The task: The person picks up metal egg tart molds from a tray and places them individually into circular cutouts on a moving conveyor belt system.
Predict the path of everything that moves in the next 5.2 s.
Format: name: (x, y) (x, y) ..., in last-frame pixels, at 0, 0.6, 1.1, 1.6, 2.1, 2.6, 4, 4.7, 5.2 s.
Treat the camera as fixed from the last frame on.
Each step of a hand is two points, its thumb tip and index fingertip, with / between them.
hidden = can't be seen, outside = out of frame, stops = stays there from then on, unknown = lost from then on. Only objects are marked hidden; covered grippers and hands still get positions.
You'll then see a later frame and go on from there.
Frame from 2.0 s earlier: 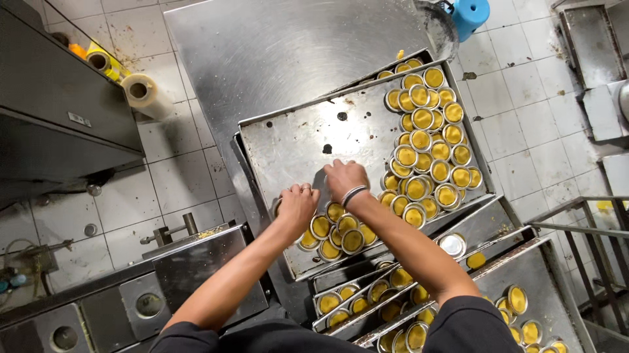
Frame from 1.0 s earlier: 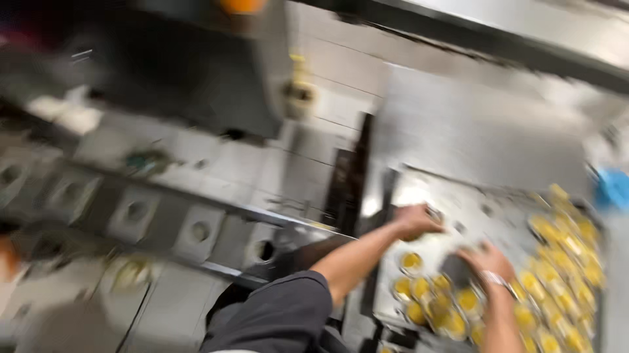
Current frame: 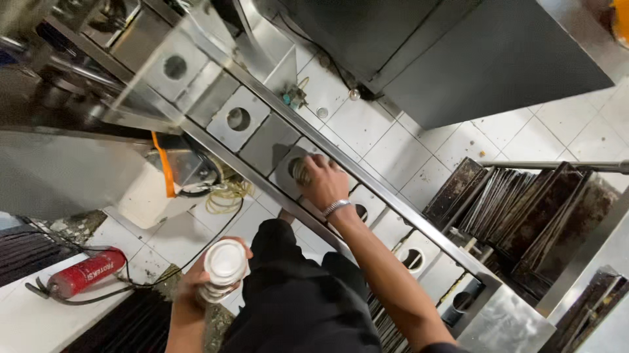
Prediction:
stack of metal egg tart molds: (223, 269) (194, 234) (195, 227) (175, 231) (181, 232) (173, 226) (190, 216) (197, 211) (198, 208)
stack of metal egg tart molds: (304, 172) (318, 167) (297, 170) (325, 198) (308, 178) (332, 190) (334, 202) (359, 220) (395, 243)
left hand: (209, 277)/(244, 251) (182, 238)/(220, 213) (182, 233)/(220, 203) (164, 235)/(201, 210) (167, 234)/(203, 211) (158, 225)/(193, 202) (176, 215)/(212, 194) (186, 208)/(221, 189) (188, 203)/(221, 185)
right hand: (297, 189)/(304, 163) (303, 175)/(325, 159) (288, 188)/(299, 167) (313, 206)/(330, 187) (294, 186)/(314, 171) (315, 194)/(343, 188) (320, 209)/(339, 197) (339, 223)/(363, 214) (374, 240)/(404, 242)

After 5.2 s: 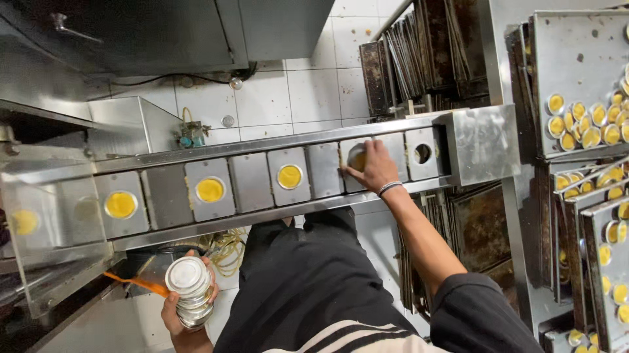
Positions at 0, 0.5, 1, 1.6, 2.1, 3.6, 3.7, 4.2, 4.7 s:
stack of metal egg tart molds: (191, 289) (195, 291) (191, 293) (197, 285) (198, 286) (216, 268) (240, 269) (341, 249) (398, 264)
stack of metal egg tart molds: (359, 159) (331, 168) (312, 175) (340, 169) (374, 167) (428, 150) (419, 155) (440, 187) (424, 151)
left hand: (177, 295)/(192, 256) (181, 298)/(198, 257) (176, 301)/(194, 259) (184, 291)/(202, 252) (184, 293)/(201, 253) (206, 266)/(219, 237) (227, 250)/(243, 205) (337, 247)/(335, 219) (391, 263)/(384, 236)
right hand: (343, 173)/(364, 151) (323, 188)/(328, 157) (305, 192)/(312, 164) (329, 185)/(344, 154) (364, 180)/(379, 159) (410, 157)/(435, 143) (402, 166)/(423, 152) (428, 198)/(442, 175) (419, 168)/(422, 143)

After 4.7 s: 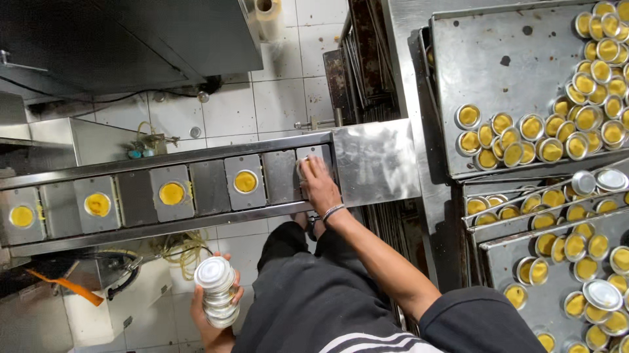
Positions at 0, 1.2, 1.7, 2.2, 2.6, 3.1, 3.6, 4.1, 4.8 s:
stack of metal egg tart molds: (217, 289) (286, 185) (287, 182) (324, 175) (308, 175) (304, 180) (322, 174) (280, 193) (308, 182)
short stack of metal egg tart molds: (468, 116) (468, 116) (479, 114) (519, 108) (493, 135) (475, 142) (479, 145) (522, 128) (515, 144)
left hand: (199, 288)/(217, 259) (301, 198)/(283, 173) (296, 194)/(271, 174) (335, 190)/(323, 169) (322, 184)/(306, 169) (326, 187)/(305, 169) (332, 186)/(321, 164) (269, 176)/(262, 174) (325, 192)/(302, 174)
right hand: (304, 186)/(300, 160) (407, 162)/(411, 146) (471, 138)/(479, 112) (501, 131)/(510, 101) (484, 162)/(480, 129) (471, 166)/(463, 138) (469, 165)/(468, 137) (506, 151)/(516, 122) (493, 162)/(510, 138)

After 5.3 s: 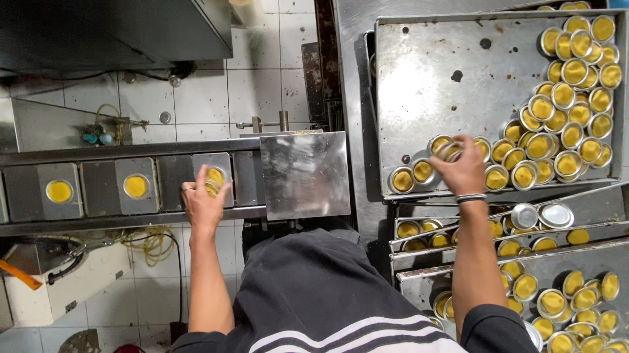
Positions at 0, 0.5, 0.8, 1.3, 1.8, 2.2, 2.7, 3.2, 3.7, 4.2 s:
stack of metal egg tart molds: (211, 183) (182, 183) (162, 186) (214, 183) (171, 185) (129, 219) (178, 186) (154, 186) (121, 190) (78, 212)
short stack of metal egg tart molds: (449, 152) (442, 151) (446, 147) (417, 177) (406, 177) (405, 179) (403, 179) (239, 197) (209, 182) (238, 179)
left hand: (230, 193)/(205, 172) (200, 181)/(171, 168) (182, 187)/(148, 180) (232, 184)/(203, 168) (179, 184)/(157, 178) (109, 209)/(126, 204) (192, 191)/(176, 169) (168, 191)/(150, 173) (137, 194)/(119, 180) (99, 209)/(67, 195)
right hand: (428, 165)/(454, 145) (442, 172)/(433, 143) (434, 167)/(443, 137) (420, 194)/(414, 169) (396, 200)/(401, 163) (388, 196)/(407, 171) (385, 187)/(412, 173) (230, 215)/(235, 184) (206, 201)/(213, 177) (230, 189)/(244, 173)

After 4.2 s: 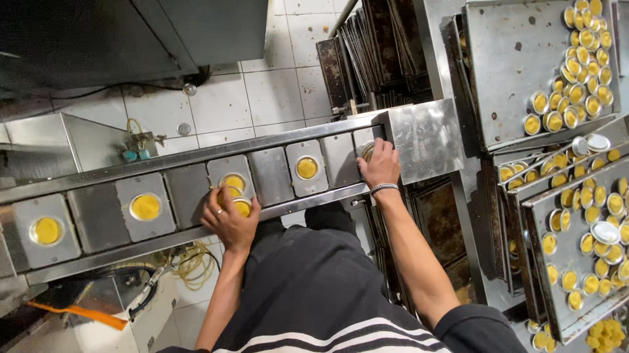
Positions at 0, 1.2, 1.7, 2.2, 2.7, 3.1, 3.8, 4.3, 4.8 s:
stack of metal egg tart molds: (237, 207) (176, 228) (151, 237) (166, 227) (162, 230) (169, 234) (163, 237) (154, 241) (153, 248)
short stack of metal egg tart molds: (370, 153) (369, 151) (356, 161) (350, 167) (341, 164) (353, 173) (309, 170) (334, 161) (366, 155)
left hand: (253, 202)/(226, 191) (195, 222)/(162, 219) (148, 235)/(141, 232) (153, 230)/(162, 218) (146, 233)/(155, 223) (154, 231)/(159, 229) (144, 239)/(157, 227) (132, 240)/(144, 236) (134, 251)/(145, 240)
right hand: (359, 164)/(377, 146) (357, 158)/(377, 146) (339, 167)/(360, 151) (360, 149)/(340, 160) (351, 146)/(344, 155) (360, 159)/(352, 162) (294, 187)/(307, 161) (313, 171)/(339, 155) (344, 159)/(371, 149)

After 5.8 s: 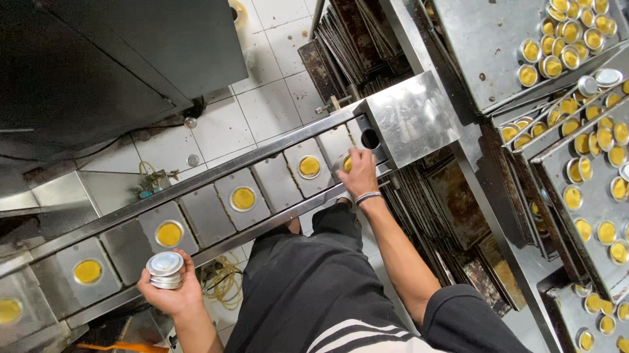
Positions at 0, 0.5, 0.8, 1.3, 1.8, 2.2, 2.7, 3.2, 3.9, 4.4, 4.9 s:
stack of metal egg tart molds: (165, 271) (168, 273) (168, 271) (167, 271) (170, 274) (192, 229) (337, 162) (334, 173) (361, 152) (335, 159) (312, 169)
left hand: (147, 276)/(156, 264) (147, 280)/(161, 264) (149, 277)/(164, 263) (149, 277)/(163, 263) (150, 280)/(164, 265) (175, 228)/(186, 224) (351, 172)/(342, 150) (343, 174)/(330, 158) (371, 156)/(357, 135) (345, 157)/(329, 147) (324, 169)/(305, 158)
right hand: (339, 175)/(350, 156) (337, 167)/(355, 147) (332, 172)/(353, 156) (341, 171)/(354, 152) (341, 175)/(355, 155) (321, 180)/(332, 163) (397, 255)/(402, 247) (444, 258)/(447, 252) (452, 252)/(457, 246) (445, 235)/(450, 229) (454, 190)/(455, 186)

